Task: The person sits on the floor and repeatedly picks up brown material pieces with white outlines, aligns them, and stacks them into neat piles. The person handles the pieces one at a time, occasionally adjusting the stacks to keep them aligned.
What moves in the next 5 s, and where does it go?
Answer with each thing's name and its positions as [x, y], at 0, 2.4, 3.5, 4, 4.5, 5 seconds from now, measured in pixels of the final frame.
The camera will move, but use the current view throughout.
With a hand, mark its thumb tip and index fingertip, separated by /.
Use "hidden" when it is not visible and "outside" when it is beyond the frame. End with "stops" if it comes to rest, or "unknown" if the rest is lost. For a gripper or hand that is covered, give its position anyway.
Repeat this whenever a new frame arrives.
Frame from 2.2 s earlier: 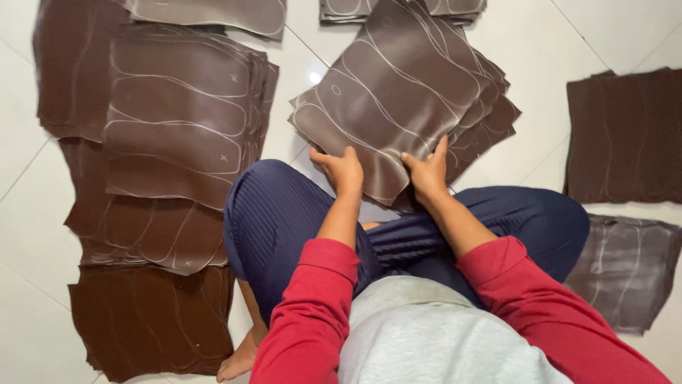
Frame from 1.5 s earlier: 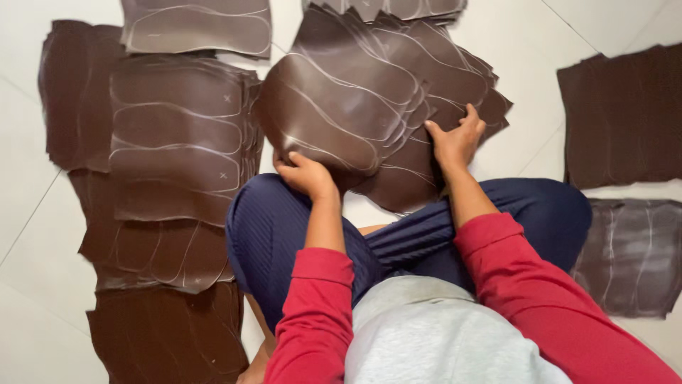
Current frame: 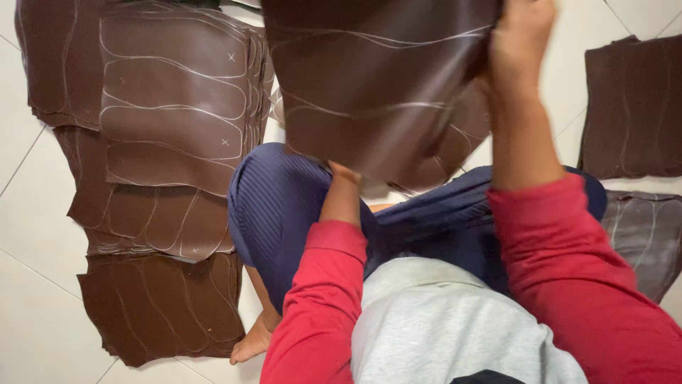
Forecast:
bunch of brown sheets marked O: [378, 80] [389, 97] [379, 82] [418, 60] outside outside
left hand: [318, 125]/[331, 128] [306, 138]/[326, 124] [346, 126]/[344, 133] [353, 123]/[364, 122] [391, 133]/[356, 107] [382, 143]/[353, 117]
right hand: outside [484, 7]/[485, 3] [396, 141]/[403, 80] [435, 121]/[420, 93] unknown

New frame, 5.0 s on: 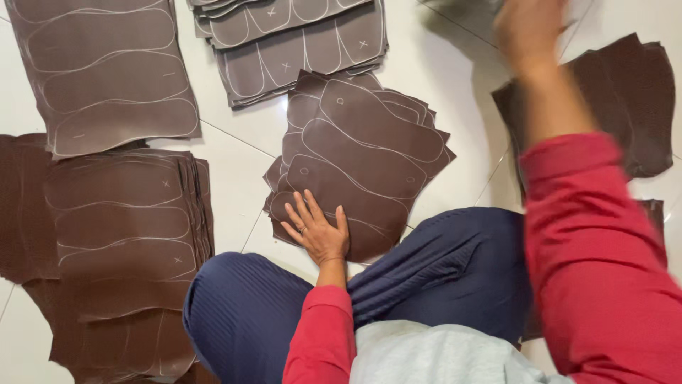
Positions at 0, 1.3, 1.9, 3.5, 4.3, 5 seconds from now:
bunch of brown sheets marked O: [469, 13] [482, 82] [482, 82] [482, 82] hidden hidden
brown sheet marked O: [357, 162] [331, 230] [355, 172] [496, 12] [480, 93] [480, 93]
stack of brown sheets marked S: hidden [354, 143] [354, 143] [354, 143] [341, 160] [343, 165]
left hand: [340, 207]/[305, 190] [346, 206]/[313, 191] [319, 193]/[280, 190] [339, 207]/[319, 187] stops
right hand: [492, 26]/[492, 5] [355, 258]/[346, 252] [411, 126]/[416, 104] [475, 13]/outside [390, 128]/[403, 102] [400, 123]/[396, 115]

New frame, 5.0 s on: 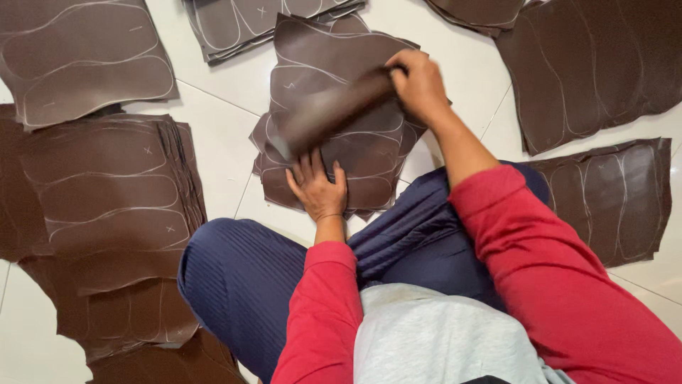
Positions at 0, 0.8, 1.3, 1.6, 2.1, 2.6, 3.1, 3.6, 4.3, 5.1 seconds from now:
stack of brown sheets marked S: [336, 123] [347, 115] [340, 127] [341, 124] [341, 131] [341, 125] [332, 136] [345, 122] [363, 105] [366, 105]
left hand: [336, 163]/[316, 150] [328, 162]/[313, 144] [315, 182]/[311, 172] [335, 170]/[332, 160] [323, 161]/[322, 160] [328, 161]/[322, 156] [383, 172]/[369, 150] [268, 148]/[275, 134] [327, 140]/[329, 144] [310, 153]/[304, 150]
right hand: [394, 71]/[389, 63] [342, 158]/[337, 152] [425, 91]/[451, 67] [426, 94]/[431, 83] [371, 102]/[374, 89] [420, 67]/[433, 50] [350, 142]/[347, 111] unknown

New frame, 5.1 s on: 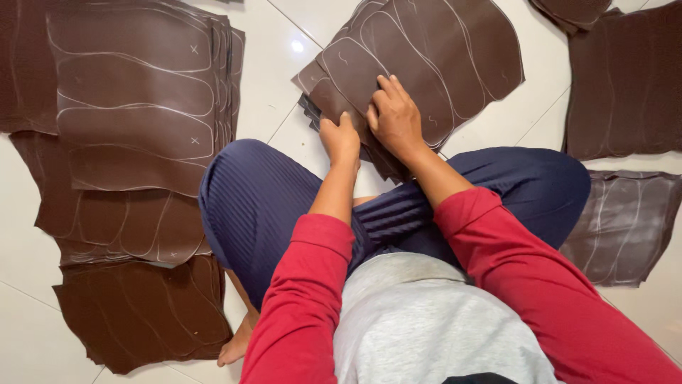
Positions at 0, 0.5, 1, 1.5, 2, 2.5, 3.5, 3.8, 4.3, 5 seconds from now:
stack of brown sheets marked S: [416, 77] [414, 78] [412, 66] [417, 72] [415, 75] [423, 77] [482, 65] [482, 65] [540, 45] [414, 75]
brown sheet marked S: hidden hidden hidden hidden hidden [370, 104] [370, 104] [378, 91] [242, 72] [271, 72]
left hand: [346, 112]/[338, 108] [351, 103]/[340, 115] [354, 99]/[340, 113] [362, 90]/[361, 103] [326, 91]/[346, 91] [341, 116]/[325, 117] [333, 88]/[324, 88] [349, 107]/[330, 105] [187, 87]/[167, 73] [245, 88]/[216, 50]
right hand: [366, 107]/[373, 98] [364, 113]/[372, 108] [407, 77]/[413, 69] [377, 106]/[376, 92] [366, 136]/[368, 92] [428, 81]/[429, 68] [530, 54]/[529, 45] [526, 58]/[524, 40] [610, 11]/[609, 11] [358, 145]/[357, 99]

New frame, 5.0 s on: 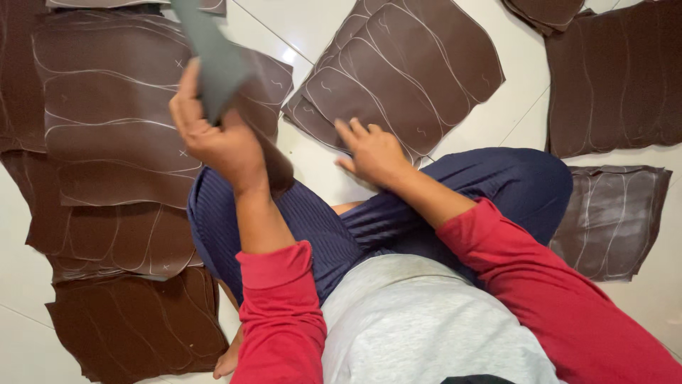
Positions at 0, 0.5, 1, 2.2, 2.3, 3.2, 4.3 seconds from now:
stack of brown sheets marked S: [400, 80] [400, 80] [400, 80] [392, 86] [388, 84] [386, 103] [419, 129]
brown sheet marked S: [234, 85] [406, 75] [404, 75] [407, 75] [403, 73] [415, 91] [454, 126]
left hand: [231, 99]/[201, 64] [368, 110]/[345, 89] [367, 126]/[355, 91] [355, 138]/[336, 142] [352, 134]/[334, 133] [328, 129]/[306, 120] [346, 124]/[335, 118]
right hand: [348, 150]/[345, 106] [469, 37]/[455, 31] [462, 56]/[472, 52] [449, 63]/[480, 27] [445, 66]/[466, 39] [429, 98]/[431, 82] [468, 126]/[469, 130]

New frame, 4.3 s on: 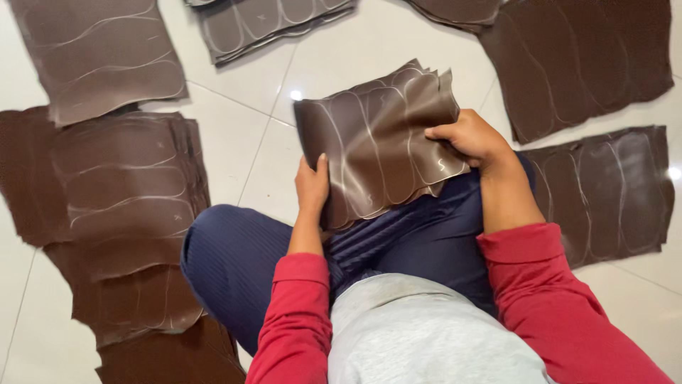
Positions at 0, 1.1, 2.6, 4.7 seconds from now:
stack of brown sheets marked S: [382, 147] [394, 148] [383, 144] [88, 18]
brown sheet marked S: [382, 147] [393, 145] [396, 150] [96, 19]
stack of brown sheets marked I: [101, 55] [101, 55] [91, 35] [336, 114]
left hand: [323, 156]/[314, 153] [343, 165]/[331, 153] [127, 55]/[146, 92] [321, 140]/[296, 132]
right hand: [430, 133]/[433, 136] [442, 144]/[437, 135] [434, 134]/[433, 135] outside

